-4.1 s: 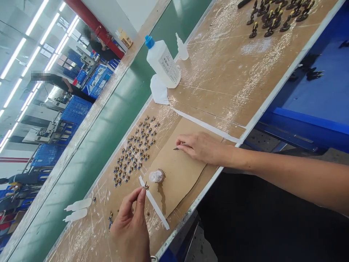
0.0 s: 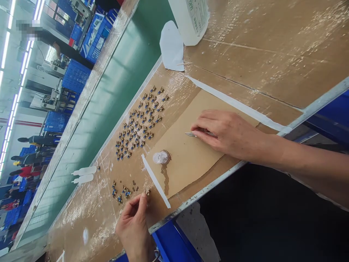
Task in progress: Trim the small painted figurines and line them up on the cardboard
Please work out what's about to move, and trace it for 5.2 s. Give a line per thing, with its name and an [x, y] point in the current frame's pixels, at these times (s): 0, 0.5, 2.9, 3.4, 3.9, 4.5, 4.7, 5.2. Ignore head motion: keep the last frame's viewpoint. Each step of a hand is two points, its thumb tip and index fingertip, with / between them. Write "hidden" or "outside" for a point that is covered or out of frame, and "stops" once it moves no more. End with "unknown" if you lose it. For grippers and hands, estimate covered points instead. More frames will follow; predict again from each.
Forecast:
small blue and gold figurine: [147, 192] [148, 192] [197, 251] [202, 250] [156, 162] [137, 125] hidden hidden
right hand: [195, 131]/[195, 134] [195, 131]/[195, 134] [208, 246]/[202, 243] [211, 246]/[204, 242] [218, 157]/[208, 159] [214, 135]/[203, 138] [212, 136]/[204, 137] [209, 142]/[203, 138]

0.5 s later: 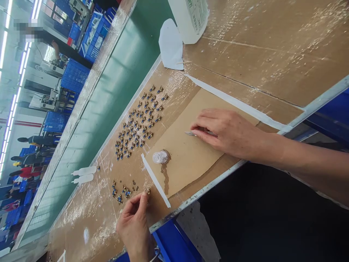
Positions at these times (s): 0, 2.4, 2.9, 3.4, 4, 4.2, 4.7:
small blue and gold figurine: [148, 191] [197, 251] [202, 250] [156, 161] [137, 124] hidden hidden
right hand: [195, 130]/[195, 133] [209, 246]/[202, 243] [211, 245]/[204, 241] [218, 156]/[207, 159] [213, 134]/[203, 137] [212, 135]/[203, 136] [208, 141]/[203, 138]

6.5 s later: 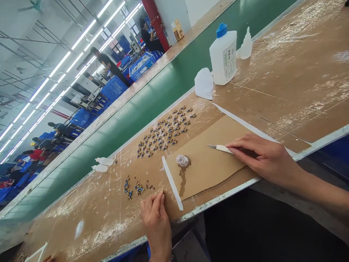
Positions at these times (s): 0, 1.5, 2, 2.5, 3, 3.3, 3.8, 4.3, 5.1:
small blue and gold figurine: hidden [129, 190] [131, 194] [160, 179] [180, 154] [182, 154] [182, 154] [182, 156] [163, 193]
left hand: [168, 198]/[164, 192] [128, 175]/[127, 176] [133, 199]/[129, 197] [158, 181]/[151, 177] [179, 156]/[175, 155] [180, 155]/[178, 155] [182, 155]/[179, 155] [181, 156]/[177, 157] [161, 195]/[156, 198]

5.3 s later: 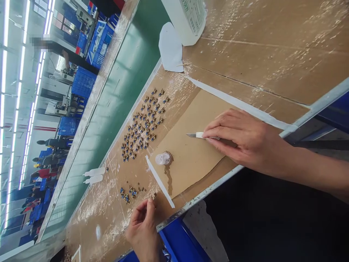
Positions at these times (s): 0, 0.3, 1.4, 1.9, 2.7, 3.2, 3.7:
left hand: [151, 198]/[149, 200] [152, 196]/[149, 199] [153, 195]/[150, 198] [157, 201]/[154, 202] [158, 202]/[157, 204] stops
right hand: [211, 138]/[204, 139] [211, 138]/[204, 139] [211, 137]/[206, 141] [196, 208]/[190, 207] [173, 212]/[170, 208] [173, 215]/[171, 208] [174, 214]/[172, 212]

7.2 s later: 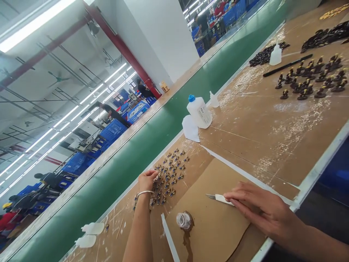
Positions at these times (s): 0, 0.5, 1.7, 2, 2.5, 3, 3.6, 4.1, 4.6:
left hand: [156, 168]/[156, 172] [138, 200]/[136, 204] outside outside outside outside outside outside outside

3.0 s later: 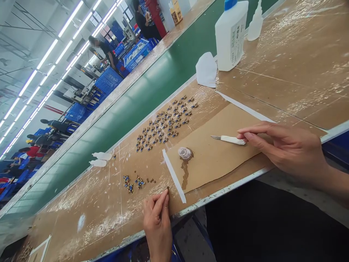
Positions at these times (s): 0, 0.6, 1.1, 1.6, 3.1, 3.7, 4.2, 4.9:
left hand: [167, 201]/[167, 190] [167, 200]/[167, 189] [166, 202]/[166, 191] [167, 199]/[167, 188] [127, 178]/[126, 178] [127, 181]/[125, 181] [124, 186]/[123, 187] [139, 186]/[144, 179]

